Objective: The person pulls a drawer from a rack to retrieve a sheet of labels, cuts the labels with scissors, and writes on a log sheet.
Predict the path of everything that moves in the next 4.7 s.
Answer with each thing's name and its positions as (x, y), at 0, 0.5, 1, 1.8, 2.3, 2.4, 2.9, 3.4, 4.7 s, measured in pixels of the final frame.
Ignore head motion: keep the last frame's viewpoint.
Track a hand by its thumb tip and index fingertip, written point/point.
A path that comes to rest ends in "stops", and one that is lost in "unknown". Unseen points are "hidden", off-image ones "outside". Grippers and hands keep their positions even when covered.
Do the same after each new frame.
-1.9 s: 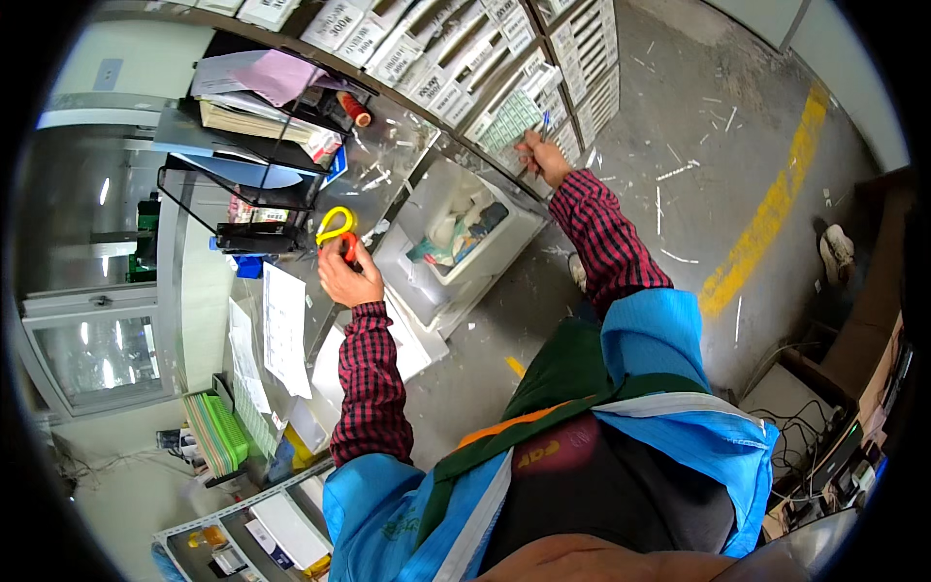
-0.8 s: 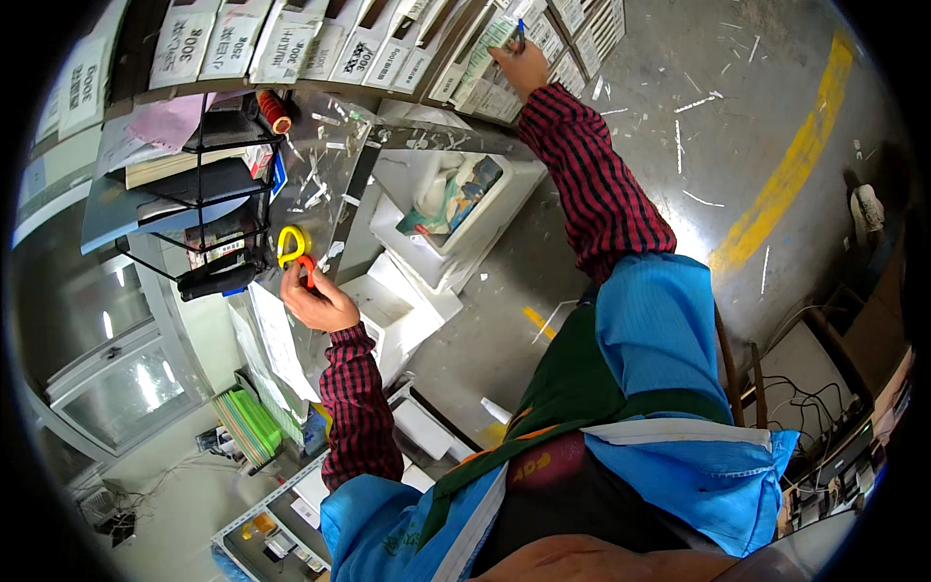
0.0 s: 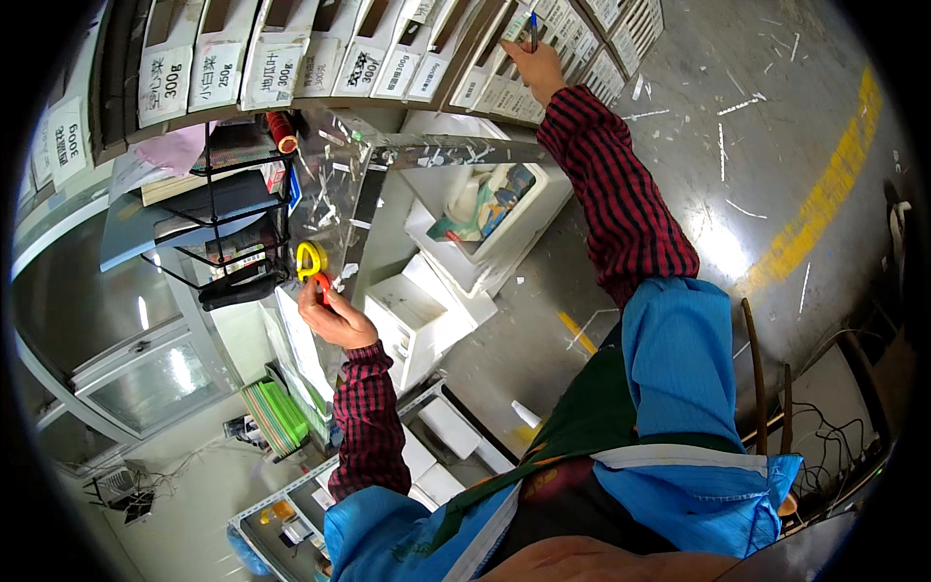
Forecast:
blue pen: (532, 31) (570, 70) (704, 319) (684, 261) (733, 219) (739, 206) hidden hidden hidden
left hand: (328, 292)/(313, 280) (334, 288)/(316, 280) (344, 281)/(319, 276) (349, 279)/(327, 276) (366, 259)/(331, 260) (354, 270)/(312, 280) (499, 289)/(464, 288) (310, 140)/(302, 135) unknown
right hand: (504, 43)/(524, 60) (562, 77)/(559, 92) (697, 309)/(684, 309) (672, 256)/(660, 265) (720, 206)/(703, 215) (733, 189)/(713, 198) unknown

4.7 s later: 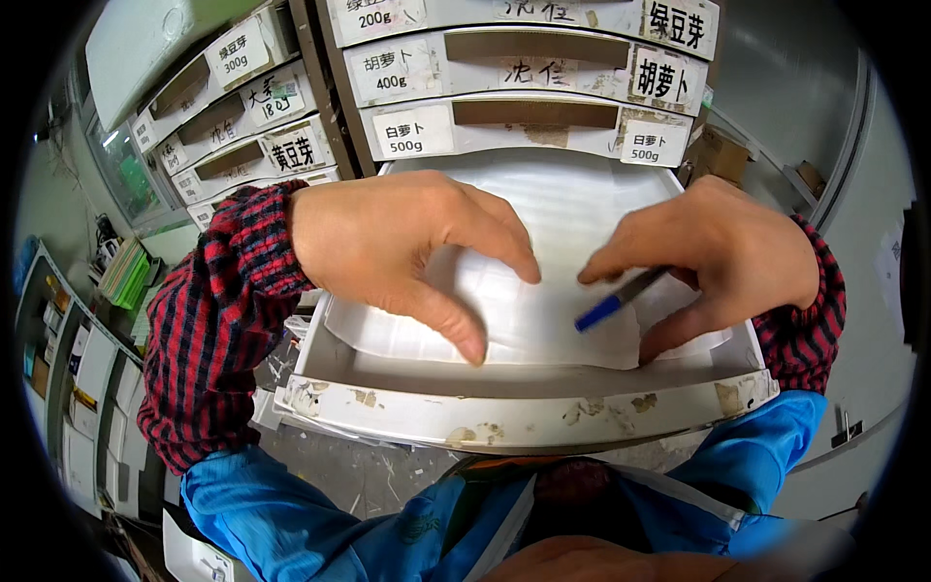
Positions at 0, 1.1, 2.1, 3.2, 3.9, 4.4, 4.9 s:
blue pen: (623, 297) (692, 128) (576, 314) (706, 232) (765, 79) (639, 106) (674, 97)
narrow green label sheet: hidden (527, 82) (529, 106) (523, 117) (611, 70) (512, 147) (537, 144)
large green label sheet: (531, 276) (531, 276) (531, 276) (557, 222) (597, 106) (570, 161) (548, 167)
left hand: (469, 354)/(529, 274) (466, 25)/(458, 24) (471, 22)/(471, 18) (467, 24)/(463, 15) (369, 150)/(412, 88) (431, 184)/(433, 165) (412, 189)/(388, 187)
right hand: (650, 339)/(608, 279) (648, 247)/(642, 165) (619, 352)/(554, 269) (666, 287)/(640, 271) (734, 138)/(725, 130) (602, 183)/(582, 134) (643, 178)/(639, 139)

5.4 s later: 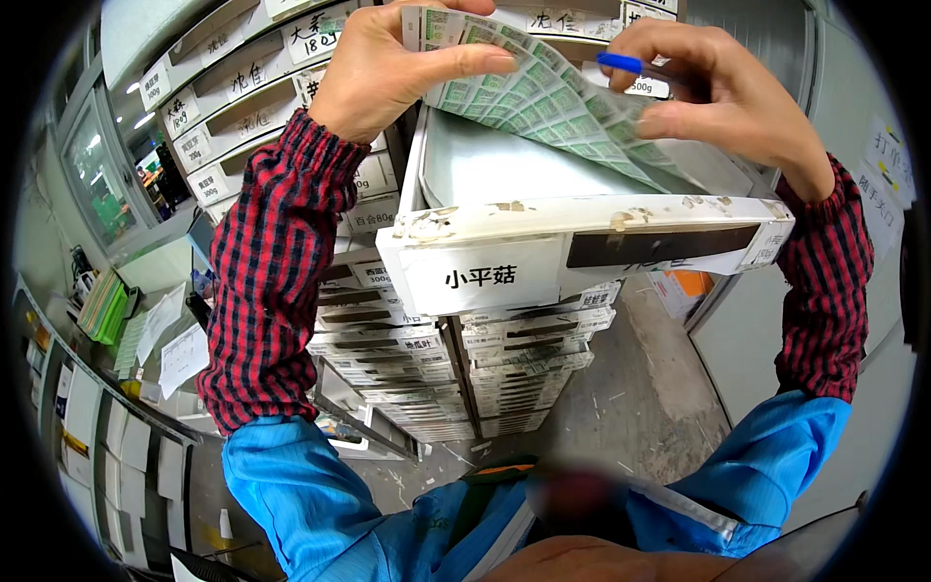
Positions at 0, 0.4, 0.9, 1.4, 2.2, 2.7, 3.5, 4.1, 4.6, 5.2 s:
blue pen: (640, 67) (651, 34) hidden hidden hidden hidden (253, 493) (181, 444) (179, 342) (228, 365)
large green label sheet: (545, 99) (567, 74) (562, 93) (587, 76) (602, 65) (182, 331) (260, 563) (161, 461) (158, 394) (179, 369)
left hand: (496, 66)/(472, 62) (441, 22)/(487, 31) (465, 36)/(479, 31) outside unknown
right hand: (644, 126)/(626, 84) (645, 69)/(653, 77) (637, 154)/(621, 139) (633, 128)/(616, 108) (613, 127)/(595, 119) (785, 180)/(792, 141) (258, 515)/(244, 498) (177, 451)/(178, 455) (171, 354)/(173, 352) (221, 378)/(228, 370)

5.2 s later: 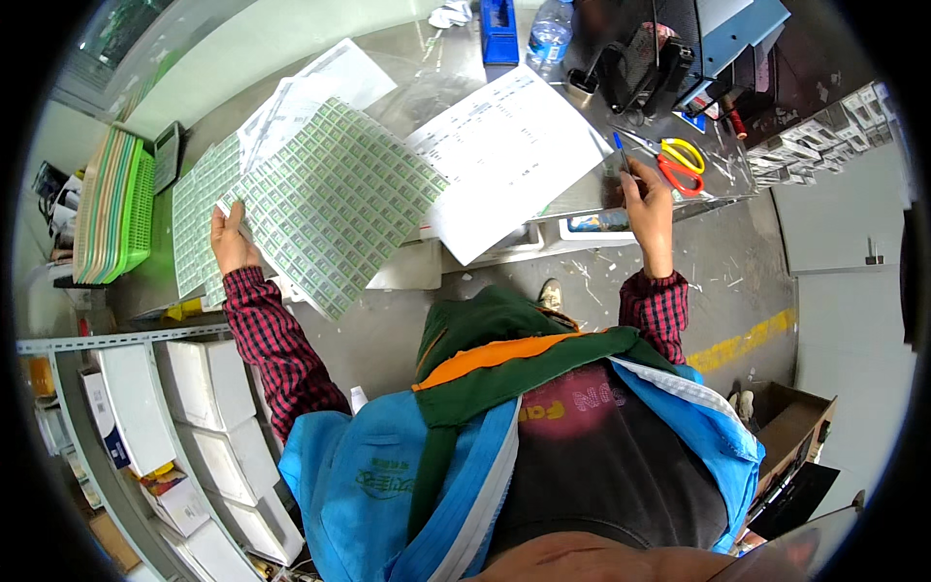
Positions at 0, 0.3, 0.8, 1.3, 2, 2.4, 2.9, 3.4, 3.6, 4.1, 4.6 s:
scissors with red and yellow handles: (672, 162) (672, 162) (672, 162) (674, 158) (677, 168) (651, 160) (662, 163) (641, 168) (643, 167) (650, 160) (652, 157)
blue pen: (621, 154) (622, 132) (592, 114) (595, 123) stops
large green label sheet: (335, 204) (347, 206) (354, 198) (366, 187) (361, 191) (358, 193) (361, 194) (363, 190) (366, 187) (360, 194) (360, 195)
left hand: (236, 206)/(229, 198) (251, 248)/(229, 249) (335, 303)/(336, 296) (334, 288)/(338, 279) (353, 314)/(349, 297) (366, 300)/(359, 288) (370, 296)/(361, 288) (367, 295)/(358, 288) (367, 292)/(359, 285) (370, 294)/(363, 287) (373, 292)/(369, 285)
right hand: (626, 177)/(628, 162) (629, 157)/(630, 137) (602, 137)/(597, 115) (655, 159)/(657, 144) (690, 183)/(691, 161) (658, 185)/(660, 160) (647, 158)/(654, 154) (628, 171)/(639, 166) (629, 170)/(639, 165) (634, 163)/(644, 158) (635, 161)/(646, 154)

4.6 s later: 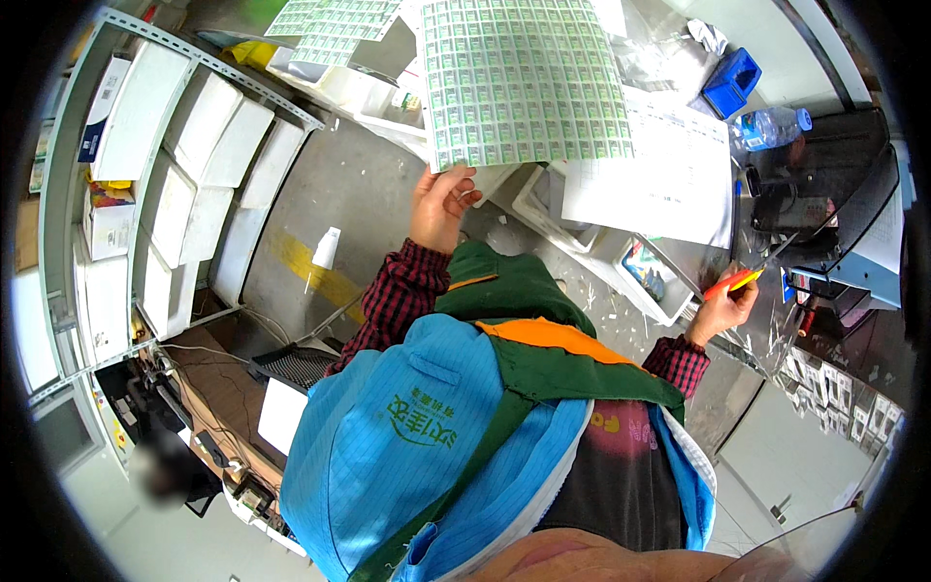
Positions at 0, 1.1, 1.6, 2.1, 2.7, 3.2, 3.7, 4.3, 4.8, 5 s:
scissors with red and yellow handles: (742, 278) (742, 278) (694, 290) (550, 284) (529, 268) (517, 262) (515, 250) (514, 255) (509, 257) (507, 236)
large green label sheet: (524, 83) (524, 89) (524, 95) (515, 112) (509, 117) (497, 117) (502, 124) (505, 135) (500, 123) (502, 122)
left hand: (458, 169)/(458, 161) (511, 162)/(509, 160) (525, 161)/(526, 162) (525, 184)/(528, 182) (515, 198)/(519, 198) (499, 201)/(506, 204) (497, 211)/(504, 215) (485, 221)/(488, 226) (474, 211)/(480, 217) (476, 213)/(483, 223)
right hand: (731, 268)/(741, 272) (732, 266)/(740, 272) (674, 286)/(680, 274) (532, 301)/(543, 290) (513, 275)/(513, 277) (506, 268)/(503, 274) (505, 250)/(497, 261) (509, 251)/(496, 275) (516, 244)/(492, 280) (506, 228)/(491, 263)

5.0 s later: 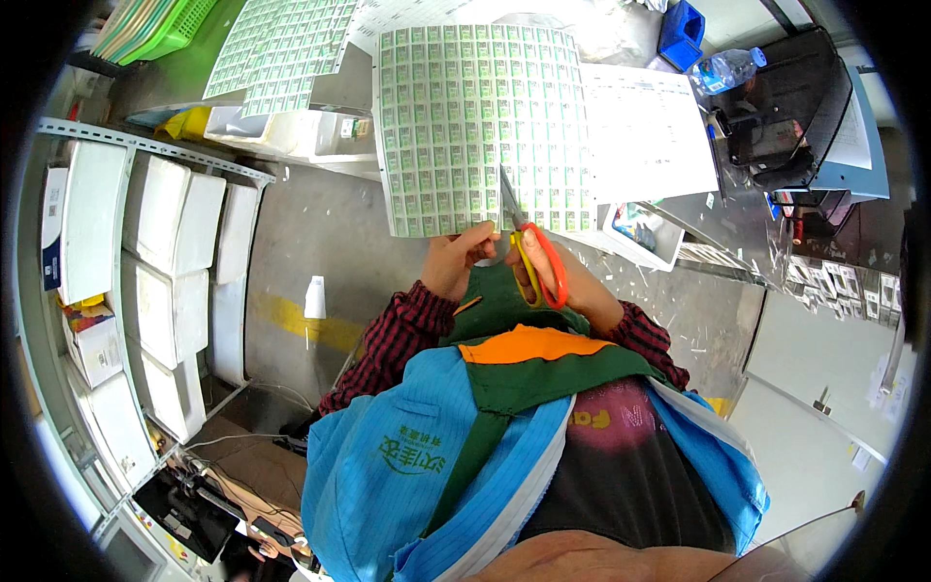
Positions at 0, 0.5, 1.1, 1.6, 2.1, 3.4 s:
scissors with red and yellow handles: (527, 240) (538, 250) (527, 220) (527, 214) (531, 207) (564, 199)
large green label sheet: (484, 128) (471, 116) (488, 137) (490, 146) (495, 151) (537, 137)
left hand: (484, 225)/(492, 232) (474, 210)/(491, 205) (494, 235)/(508, 232) (507, 255)/(509, 235) (505, 266)/(503, 243) (414, 255)/(448, 222)
right hand: (527, 233)/(514, 269) (542, 246)/(530, 284) (523, 222)/(520, 249) (523, 213)/(518, 240) (521, 212)/(525, 234) (583, 202)/(536, 224)

